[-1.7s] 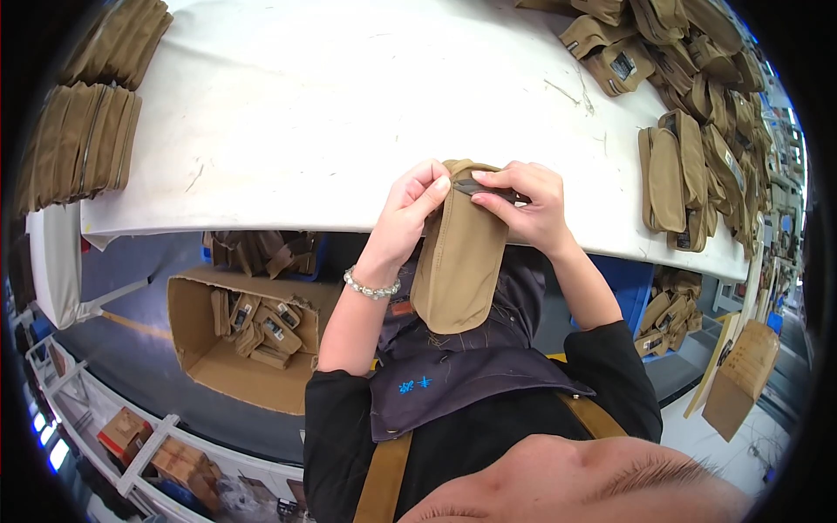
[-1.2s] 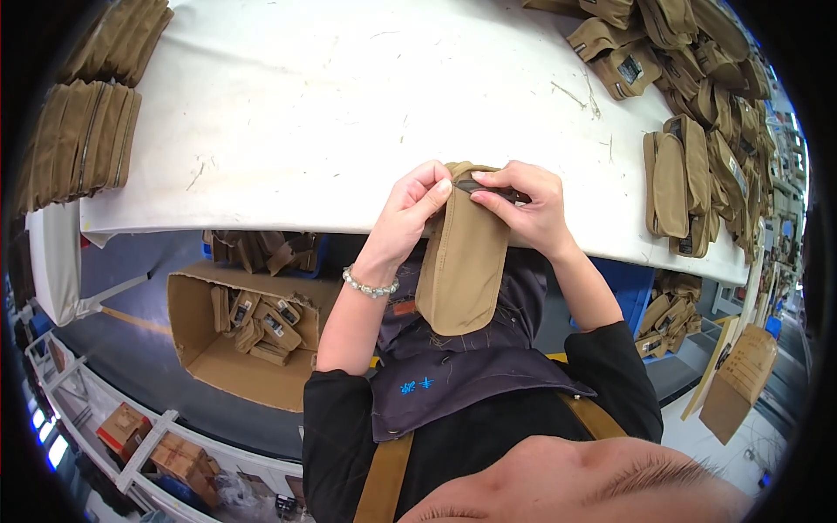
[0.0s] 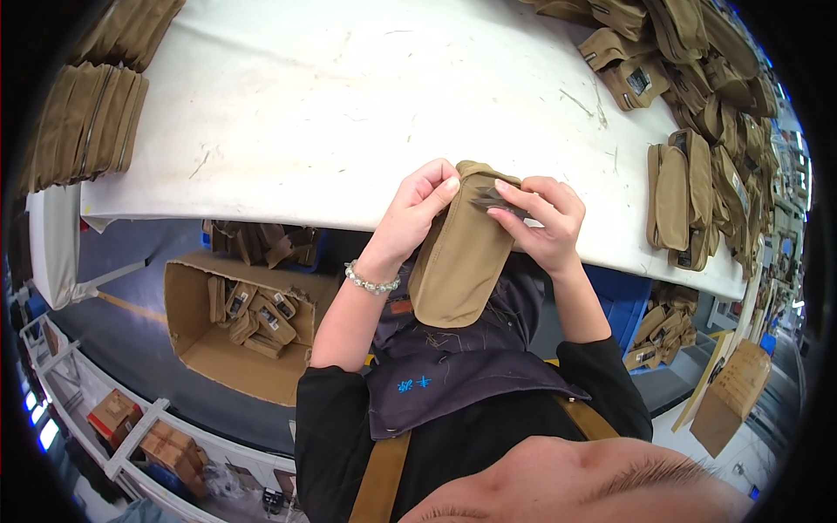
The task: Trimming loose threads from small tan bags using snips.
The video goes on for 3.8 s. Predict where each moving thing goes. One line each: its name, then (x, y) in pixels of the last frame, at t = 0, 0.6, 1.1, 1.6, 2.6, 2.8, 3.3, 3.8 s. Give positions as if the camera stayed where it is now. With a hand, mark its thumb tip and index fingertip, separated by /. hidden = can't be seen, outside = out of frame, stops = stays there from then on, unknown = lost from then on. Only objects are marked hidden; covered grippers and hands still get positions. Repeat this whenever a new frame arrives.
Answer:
black thread snips: (505, 204) (499, 194) (497, 189) (517, 184) (502, 192) (551, 183) (557, 196) (546, 189)
left hand: (459, 178)/(460, 192) (459, 176)/(460, 193) (458, 176)/(458, 192) (458, 175)/(458, 191) (462, 174)/(458, 191) (464, 175)/(462, 193) (468, 177)/(467, 194) (455, 284)/(431, 281)
right hand: (494, 208)/(504, 184) (481, 196)/(490, 178) (480, 196)/(488, 174) (494, 189)/(502, 176) (486, 194)/(499, 180) (555, 172)/(536, 163) (520, 199)/(541, 163) (502, 200)/(520, 169)

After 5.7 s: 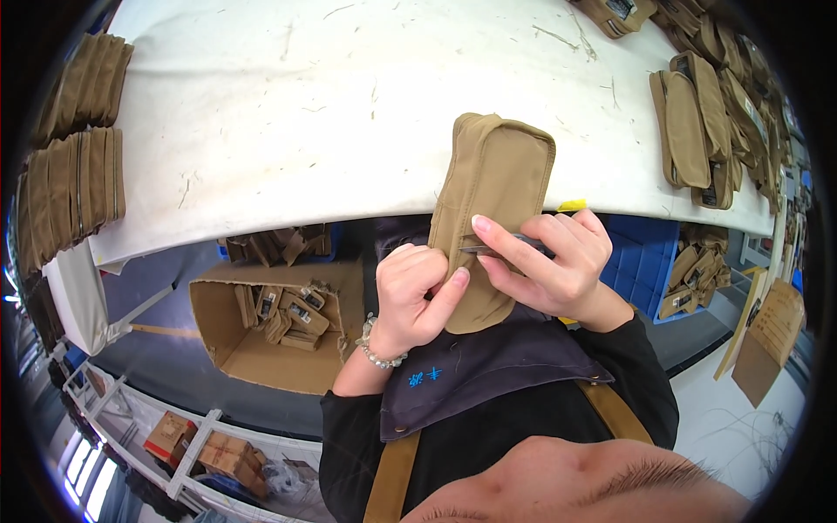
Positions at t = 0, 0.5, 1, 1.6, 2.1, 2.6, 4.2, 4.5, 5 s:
black thread snips: (505, 250) (504, 250) (503, 251) (502, 253) (502, 253) (502, 256) (491, 258) stops
right hand: (498, 250)/(480, 221) (503, 255)/(486, 222) (494, 253)/(480, 225) (494, 258)/(483, 226) (497, 259)/(481, 228) (499, 259)/(483, 230) (481, 262)/(499, 242) (476, 264)/(493, 244) (478, 267)/(498, 251)

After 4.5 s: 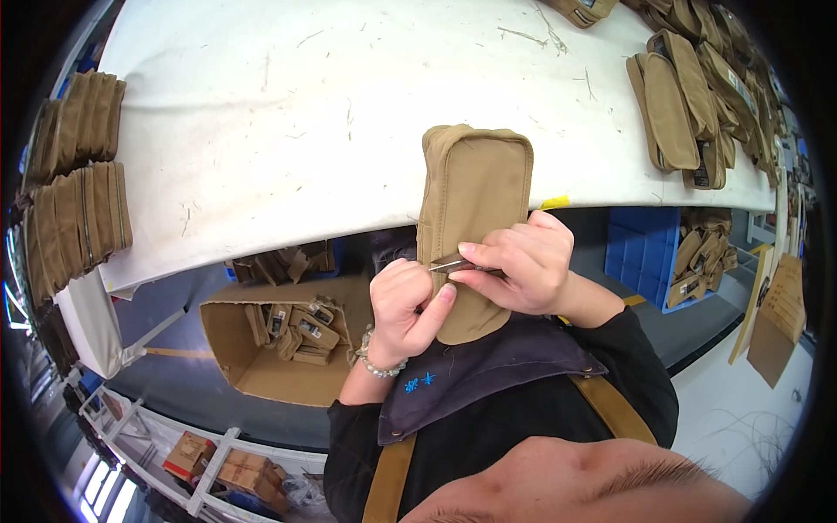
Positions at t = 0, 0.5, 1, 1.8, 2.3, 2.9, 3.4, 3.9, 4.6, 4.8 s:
tan fabric pouch: (472, 231) (473, 232) (473, 234) (472, 232) (435, 213) (439, 199) stops
black thread snips: (467, 264) (470, 264) (478, 262) (473, 267) (494, 192) (506, 175) (510, 159) (502, 184) stops
left hand: (452, 287)/(420, 307) (456, 289)/(427, 305) (453, 287)/(419, 306) (455, 287)/(421, 308) (465, 256)/(449, 280) (461, 207)/(460, 184) (448, 189)/(448, 185) stops
right hand: (457, 270)/(470, 249) (460, 273)/(477, 255) (462, 271)/(475, 250) (460, 275)/(482, 260) (440, 235)/(482, 201) (467, 199)/(495, 181) (477, 185)/(496, 165) (494, 192)/(490, 163) (494, 189)/(496, 167) (499, 188)/(502, 167)

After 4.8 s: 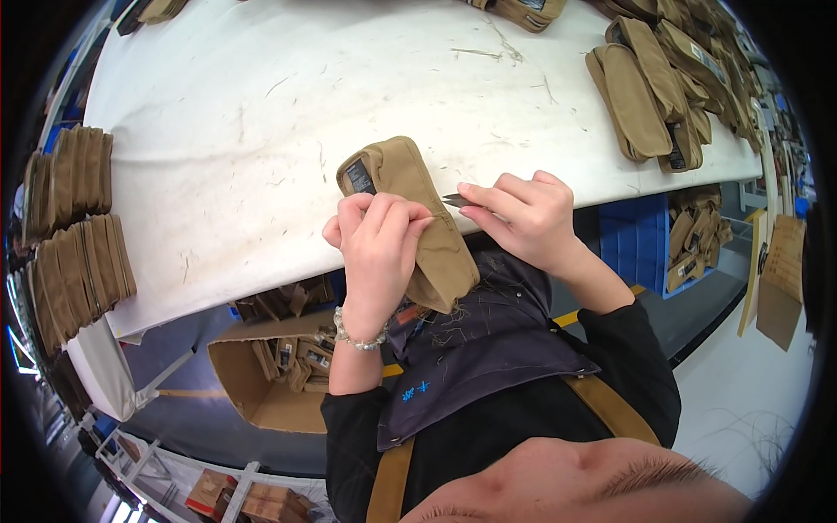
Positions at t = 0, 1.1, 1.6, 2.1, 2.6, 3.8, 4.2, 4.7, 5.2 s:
black thread snips: (476, 204) (476, 203) (478, 215) (483, 220) (482, 223) (466, 220) (468, 219) (468, 228) (479, 223)
left hand: (424, 217)/(420, 218) (422, 228)/(423, 226) (427, 240)/(413, 222) (424, 227)/(419, 226) (424, 235)/(419, 232) (429, 229)/(426, 229) (428, 230)/(425, 229) (427, 234)/(423, 231) (425, 246)/(419, 244)
right hand: (469, 209)/(468, 189) (436, 222)/(438, 217) (450, 227)/(436, 218) (446, 246)/(437, 223) (451, 240)/(439, 208) (491, 230)/(458, 206) (487, 226)/(464, 207) (481, 233)/(465, 214) (489, 229)/(472, 211)

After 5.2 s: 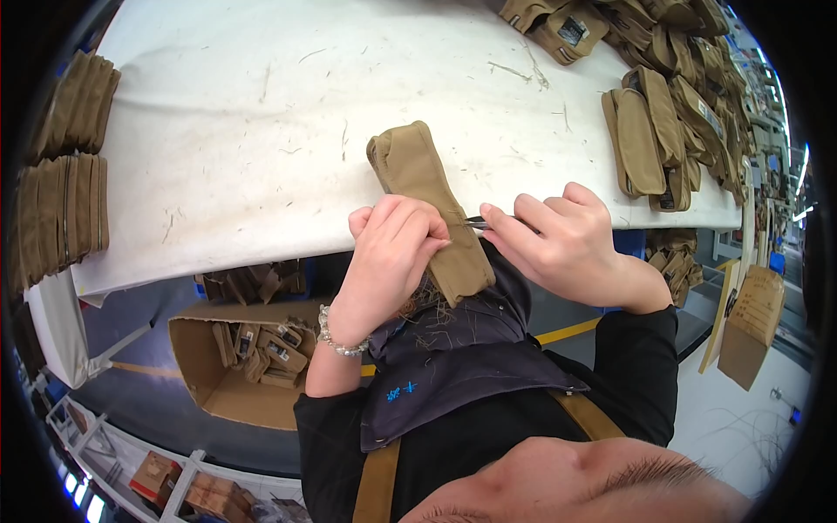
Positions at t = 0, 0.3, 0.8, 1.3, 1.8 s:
black thread snips: (497, 225) (500, 219) (505, 209) (490, 218) (490, 217)
left hand: (438, 240)/(435, 236) (433, 255)/(425, 250) (444, 222)/(438, 208) (441, 217)/(444, 211) (445, 221)/(445, 215)
right hand: (503, 232)/(494, 212) (506, 229)/(499, 208) (507, 216)/(507, 196) (505, 224)/(492, 205) (511, 227)/(494, 207)

